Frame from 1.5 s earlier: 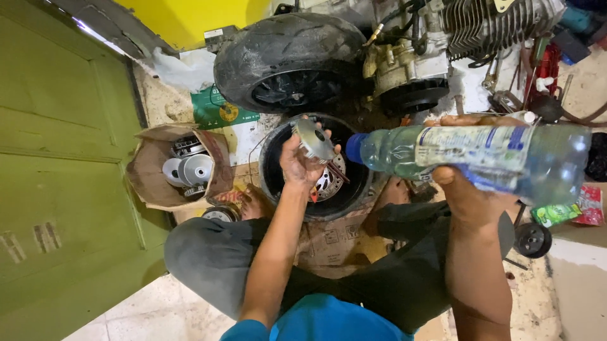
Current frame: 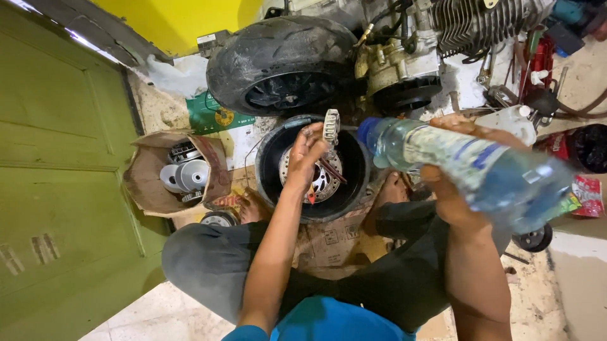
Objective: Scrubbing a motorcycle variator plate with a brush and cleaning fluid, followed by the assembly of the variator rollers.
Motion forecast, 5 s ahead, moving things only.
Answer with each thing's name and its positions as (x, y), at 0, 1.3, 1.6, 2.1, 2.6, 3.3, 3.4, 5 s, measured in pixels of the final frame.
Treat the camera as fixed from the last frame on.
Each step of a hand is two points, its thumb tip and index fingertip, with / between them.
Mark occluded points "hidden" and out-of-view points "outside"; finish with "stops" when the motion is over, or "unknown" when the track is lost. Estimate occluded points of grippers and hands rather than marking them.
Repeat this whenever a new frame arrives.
silver finned variator plate: (331, 127) (330, 144) (327, 146) (329, 144) (327, 146) (328, 143) (328, 146) (328, 136)
clear plastic bottle with dark blue cap: (460, 163) (421, 166) (426, 173) (423, 179) (414, 200) (434, 194) stops
left hand: (327, 143)/(323, 125) (332, 139)/(325, 127) (322, 134)/(323, 128) (329, 139)/(321, 128) (323, 134)/(317, 127) (321, 136)/(323, 130) (322, 136)/(324, 133) (321, 137)/(318, 143)
right hand: (442, 163)/(486, 133) (391, 173)/(414, 142) (398, 179)/(427, 149) (390, 186)/(416, 153) (392, 205)/(418, 159) (395, 195)/(432, 168) (396, 195)/(434, 168) (399, 201)/(436, 165)

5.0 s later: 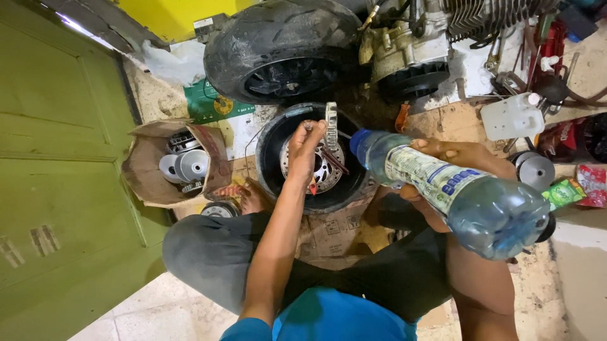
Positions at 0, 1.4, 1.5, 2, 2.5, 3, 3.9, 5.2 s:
left hand: (323, 127)/(320, 132) (324, 124)/(322, 111) (324, 124)/(322, 112) (327, 130)/(324, 112) (330, 136)/(327, 114) (324, 130)/(324, 123) (335, 140)/(325, 121) (321, 127)/(321, 125)
right hand: (406, 193)/(446, 157) (410, 215)/(432, 163) (412, 216)/(431, 162) (402, 196)/(444, 158) (402, 186)/(450, 158) (405, 209)/(430, 159) (405, 186)/(452, 157) (446, 184)/(429, 159)

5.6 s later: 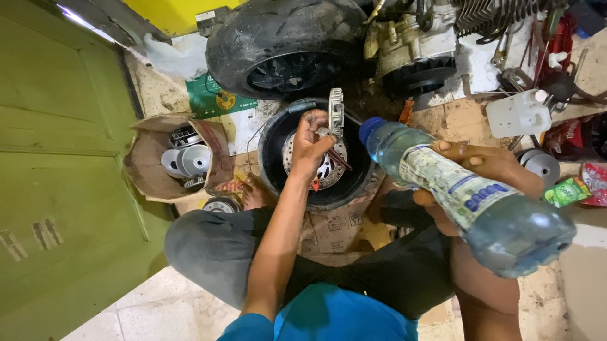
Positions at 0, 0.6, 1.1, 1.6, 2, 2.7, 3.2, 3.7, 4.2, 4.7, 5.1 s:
silver finned variator plate: (336, 113) (332, 122) (334, 123) (336, 125) (333, 123) (332, 124) (332, 125) (332, 124) (330, 125) stops
clear plastic bottle with dark blue cap: (463, 190) (467, 182) (467, 182) (471, 182) (465, 184) (465, 185) (470, 178) (471, 183) (463, 184) (458, 183) (456, 185)
left hand: (334, 136)/(323, 115) (308, 118)/(314, 116) (315, 123)/(317, 116) (317, 126)/(319, 115) (318, 138)/(321, 117) (321, 122)/(317, 116) (318, 125)/(314, 117) (320, 128)/(315, 119) (317, 125)/(314, 117) stops
right hand: (418, 189)/(473, 162) (472, 162)/(422, 165) (484, 169)/(436, 151) (484, 183)/(453, 145) (474, 200)/(468, 153) (426, 188)/(471, 159) (424, 185)/(469, 151) (418, 197)/(456, 158) (430, 195)/(464, 154) (428, 202)/(457, 157) (433, 206)/(459, 159)

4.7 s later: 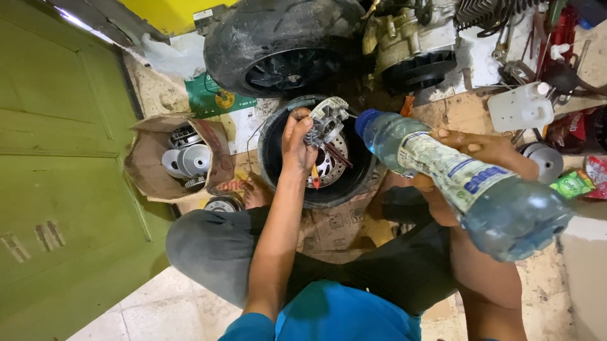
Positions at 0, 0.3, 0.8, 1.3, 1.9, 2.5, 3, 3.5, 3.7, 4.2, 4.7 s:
clear plastic bottle with dark blue cap: (458, 178) (455, 180) (447, 185) (442, 180) (453, 182) (475, 174) (458, 188) (439, 201) (437, 202) (441, 205) (441, 197)
left hand: (310, 120)/(310, 112) (311, 123)/(310, 115) (320, 126)/(316, 120) (318, 126)/(315, 120) (305, 126)/(305, 118) (293, 121)/(296, 112) (300, 124)/(301, 117) (306, 123)/(304, 116) (305, 127)/(304, 119) (301, 132)/(298, 120) (301, 129)/(299, 119)
right hand: (428, 198)/(457, 152) (433, 201)/(458, 153) (433, 197)/(452, 166) (404, 184)/(446, 155) (422, 183)/(468, 146) (426, 178)/(475, 152) (424, 182)/(475, 159) (399, 214)/(444, 171) (411, 220)/(443, 174) (398, 211)/(444, 174) (401, 206)/(447, 169)

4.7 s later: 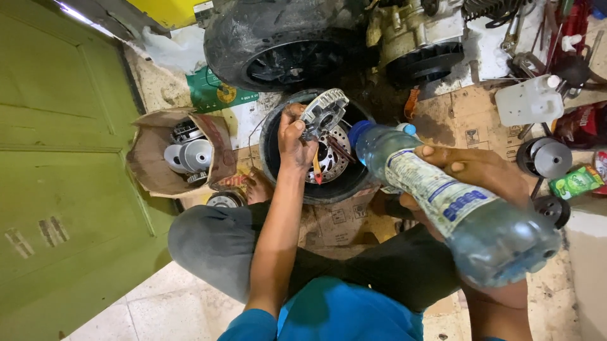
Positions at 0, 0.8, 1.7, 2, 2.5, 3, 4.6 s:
clear plastic bottle with dark blue cap: (446, 196) (446, 204) (437, 202) (446, 201) (445, 206) (441, 204) (467, 136)
left hand: (302, 124)/(301, 114) (305, 122)/(304, 111) (309, 109)/(315, 102) (318, 110)/(320, 94) (321, 110)/(321, 95) (305, 104)/(320, 93) (317, 112)/(311, 89)
right hand: (404, 204)/(453, 167) (404, 216)/(448, 175) (403, 207)/(435, 164) (405, 205)/(451, 169) (410, 217)/(449, 174) (412, 203)/(447, 167) (482, 141)/(480, 129)

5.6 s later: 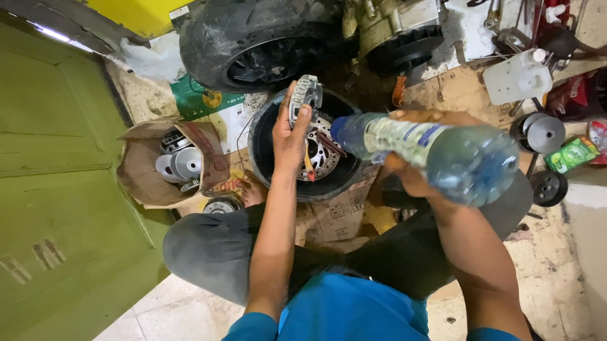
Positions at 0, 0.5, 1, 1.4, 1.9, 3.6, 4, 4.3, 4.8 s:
silver finned variator plate: (304, 101) (284, 120) (288, 129) (306, 135) (304, 129) (306, 126) (315, 124) (320, 117) (328, 118)
clear plastic bottle with dark blue cap: (424, 149) (511, 68) (470, 106) (463, 151) (448, 178) outside (477, 116) (468, 112) (474, 106)
left hand: (306, 110)/(294, 85) (277, 120)/(294, 101) (253, 131)/(306, 100) (273, 131)/(328, 103) (275, 124)/(325, 99) (284, 121)/(319, 105) (292, 110)/(324, 105) (295, 105)/(329, 103) (310, 105)/(337, 100)
right hand: (427, 127)/(402, 128) (528, 81)/(560, 47) (502, 108)/(500, 87) (451, 115)/(439, 132) (465, 130)/(445, 134) outside (467, 110)/(476, 112) (443, 113)/(451, 106) (526, 114)/(525, 106)

